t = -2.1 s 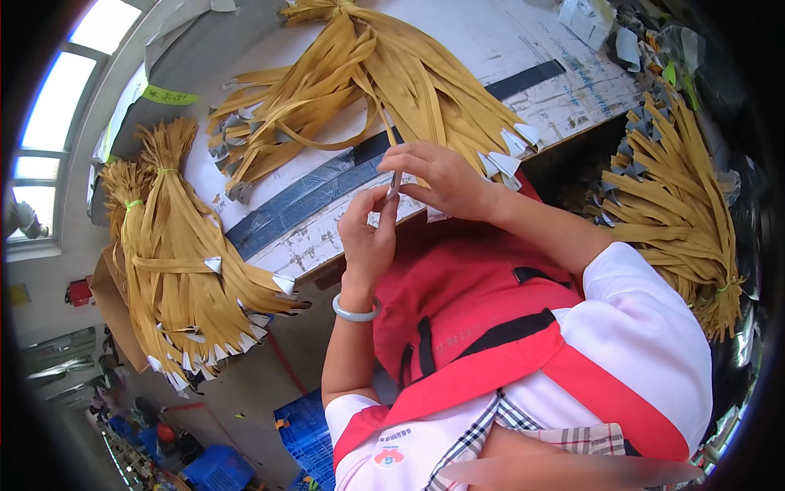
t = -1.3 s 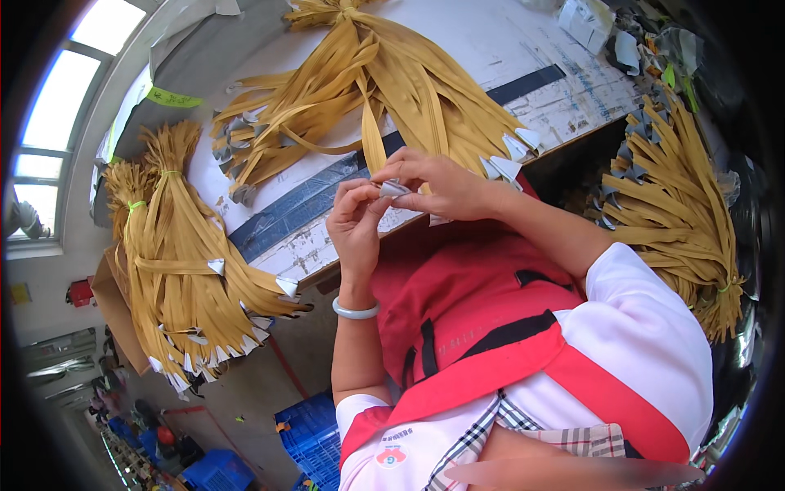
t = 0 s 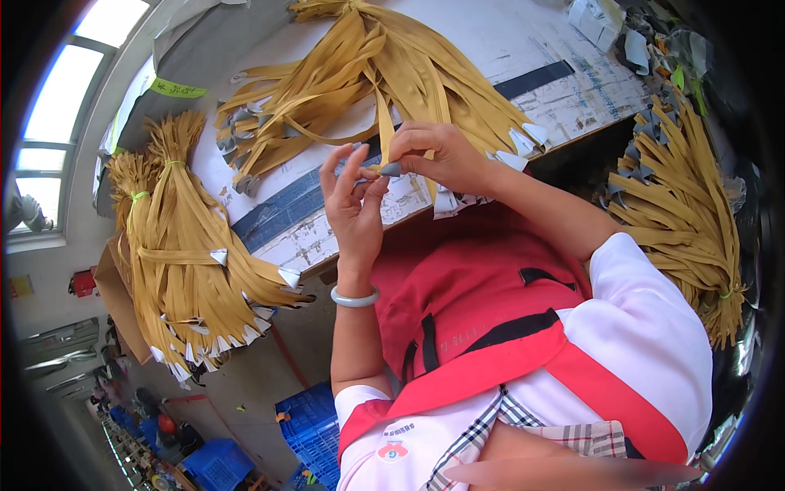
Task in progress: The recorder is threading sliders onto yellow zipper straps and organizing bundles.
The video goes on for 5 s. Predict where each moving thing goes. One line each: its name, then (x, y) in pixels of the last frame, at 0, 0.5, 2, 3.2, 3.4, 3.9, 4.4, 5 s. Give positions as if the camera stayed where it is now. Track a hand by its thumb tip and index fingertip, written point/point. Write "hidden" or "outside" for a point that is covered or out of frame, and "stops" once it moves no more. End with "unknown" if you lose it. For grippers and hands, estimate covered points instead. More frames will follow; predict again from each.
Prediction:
yellow strap with triangular tip: (383, 113) (334, 120) hidden hidden hidden hidden hidden hidden
yellow strap with triangular tip: hidden hidden (405, 105) (398, 112) (375, 99) hidden hidden hidden
yellow strap with triangular tip: hidden hidden hidden hidden hidden hidden (439, 88) (405, 73)
left hand: (384, 176)/(370, 152) (299, 187)/(300, 192) (416, 190)/(410, 182) (401, 182)/(394, 182) (361, 178)/(355, 182) (433, 206)/(435, 198) (443, 185)/(437, 174) (405, 161)/(405, 167)
right hand: (401, 165)/(396, 159) (408, 119)/(414, 127) (423, 186)/(423, 178) (408, 170)/(411, 174) (405, 153)/(414, 157) (491, 192)/(499, 185) (459, 168)/(457, 160) (427, 169)/(437, 163)

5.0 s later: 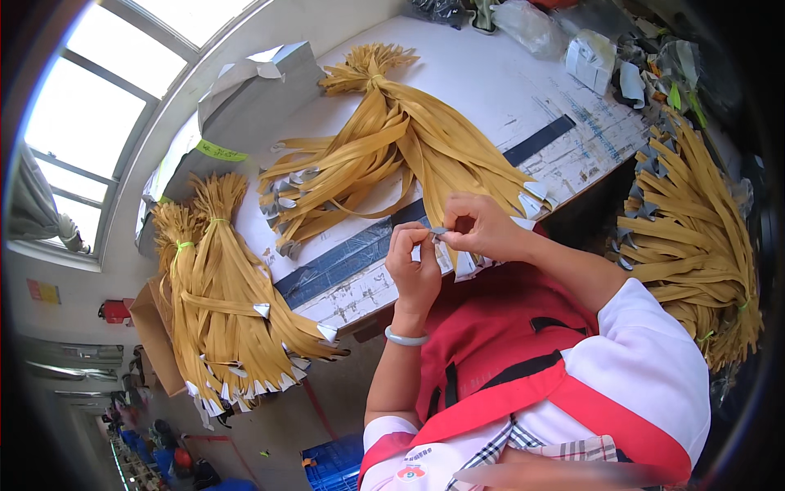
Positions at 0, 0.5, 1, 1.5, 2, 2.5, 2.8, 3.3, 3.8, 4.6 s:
yellow strap with triangular tip: (420, 166) (429, 180) (400, 189) stops
yellow strap with triangular tip: hidden hidden hidden (461, 154) (428, 171) (421, 166) (429, 155) (426, 170) (411, 178) hidden
left hand: (428, 232)/(427, 238) (428, 246)/(427, 245) (298, 277)/(291, 269) (464, 245)/(463, 227) (449, 241)/(447, 233) (430, 247)/(420, 240) (408, 233)/(403, 231) (423, 232)/(416, 218) (421, 240)/(419, 241) (478, 233)/(479, 218)
right hand: (446, 239)/(454, 233) (449, 230)/(452, 233) (514, 191)/(519, 188) (517, 195)/(526, 195) (466, 246)/(457, 235) (441, 250)/(444, 239) (425, 239)/(433, 232) (439, 222)/(438, 220) (446, 222)/(452, 221) (499, 231)/(500, 223)

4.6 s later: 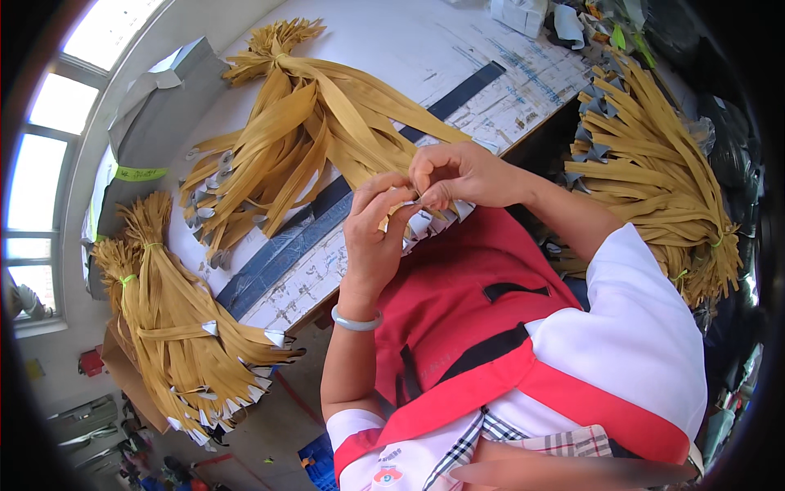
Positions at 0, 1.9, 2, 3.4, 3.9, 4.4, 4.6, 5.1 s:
yellow strap with triangular tip: hidden (396, 120) (391, 126) (341, 143) hidden hidden hidden hidden
yellow strap with triangular tip: (395, 102) (395, 102) (395, 102) (395, 102) (396, 98) (397, 92) (366, 109) (367, 109)
left hand: (404, 205)/(401, 188) (412, 219)/(411, 204) (426, 215)/(427, 198) (362, 216)/(361, 211) (227, 250)/(219, 244) (399, 173)/(396, 163) (365, 201)/(360, 197) (347, 207)/(343, 205)
right hand: (427, 199)/(427, 190) (474, 163)/(477, 167) (466, 173)/(470, 176) (377, 199)/(376, 198) (468, 156)/(476, 150) (410, 178)/(411, 166) (372, 198)/(373, 187) (367, 212)/(377, 203)

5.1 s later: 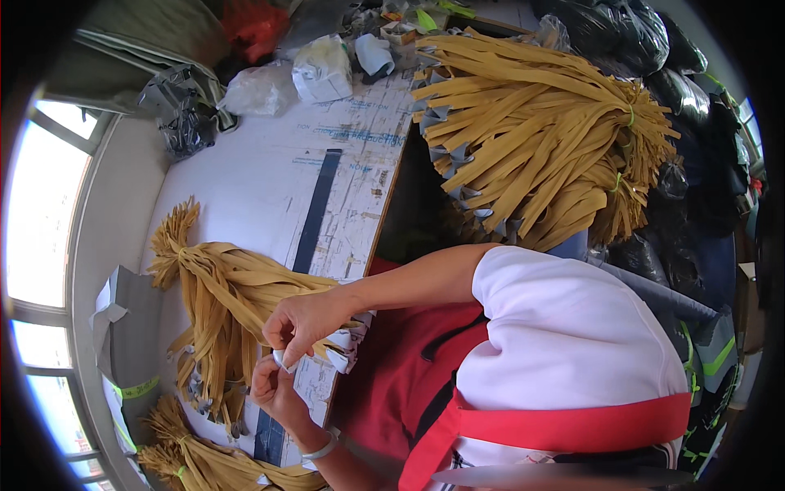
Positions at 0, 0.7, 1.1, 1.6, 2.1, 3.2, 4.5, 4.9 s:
yellow strap with triangular tip: (239, 307) (243, 332) hidden hidden hidden hidden hidden hidden
yellow strap with triangular tip: hidden hidden hidden (263, 237) (266, 287) (250, 322) (250, 329) (251, 332)
left hand: (286, 363)/(282, 364) (301, 361)/(300, 365) (233, 434)/(224, 431) (318, 365)/(314, 362) (318, 344)/(313, 340) (319, 350)/(305, 343) (298, 365)/(286, 364) (303, 362)/(289, 360)
right hand: (292, 368)/(297, 355) (295, 348)/(305, 347) (323, 264)/(331, 260) (290, 242)/(298, 243) (315, 304)/(320, 299) (319, 338)/(320, 335) (290, 350)/(290, 343) (297, 360)/(297, 354)

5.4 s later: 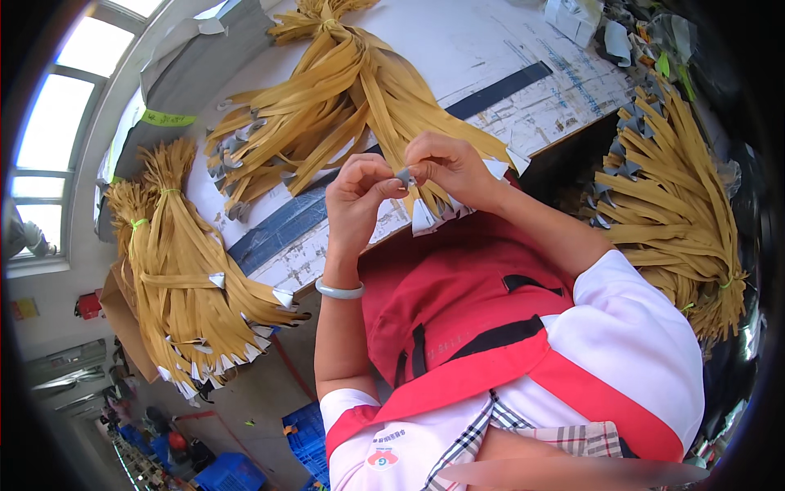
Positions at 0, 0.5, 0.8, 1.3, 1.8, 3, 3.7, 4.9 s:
yellow strap with triangular tip: (381, 117) (391, 115) (386, 116) (378, 141) hidden hidden hidden hidden
yellow strap with triangular tip: hidden hidden hidden hidden hidden (386, 136) (380, 139) (371, 152)
left hand: (397, 183)/(391, 174) (397, 190)/(404, 169) (385, 187)/(388, 178) (382, 204)/(388, 199) (259, 204)/(259, 197) (414, 216)/(408, 208) (384, 206)/(381, 190) (388, 217)/(389, 213)
right hand: (412, 172)/(414, 169) (414, 169)/(412, 169) (416, 178)/(415, 181) (426, 200)/(431, 200) (468, 192)/(467, 190) (418, 208)/(422, 202) (405, 199)/(406, 193) (403, 225)/(406, 223)

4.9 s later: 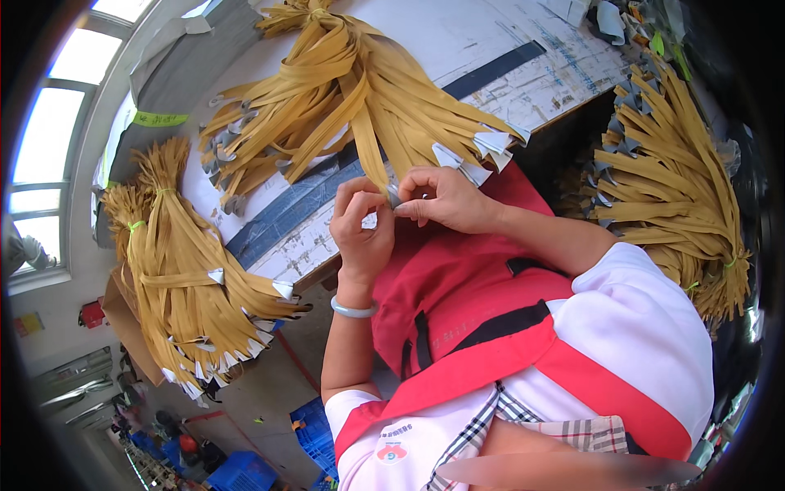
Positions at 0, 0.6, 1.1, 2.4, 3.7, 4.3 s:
yellow strap with triangular tip: (364, 135) (399, 134) (327, 131) hidden hidden hidden
yellow strap with triangular tip: hidden hidden hidden (369, 130) (329, 149) (329, 149)
left hand: (385, 200)/(385, 197) (327, 216)/(323, 210) (269, 210)/(266, 207) (399, 213)/(395, 206) (279, 216)/(269, 208) (398, 207)/(392, 201)
right hand: (400, 208)/(404, 206) (449, 196)/(456, 198) (440, 218)/(446, 220) (407, 207)/(406, 196) (414, 163)/(420, 160) (410, 196)/(403, 186)

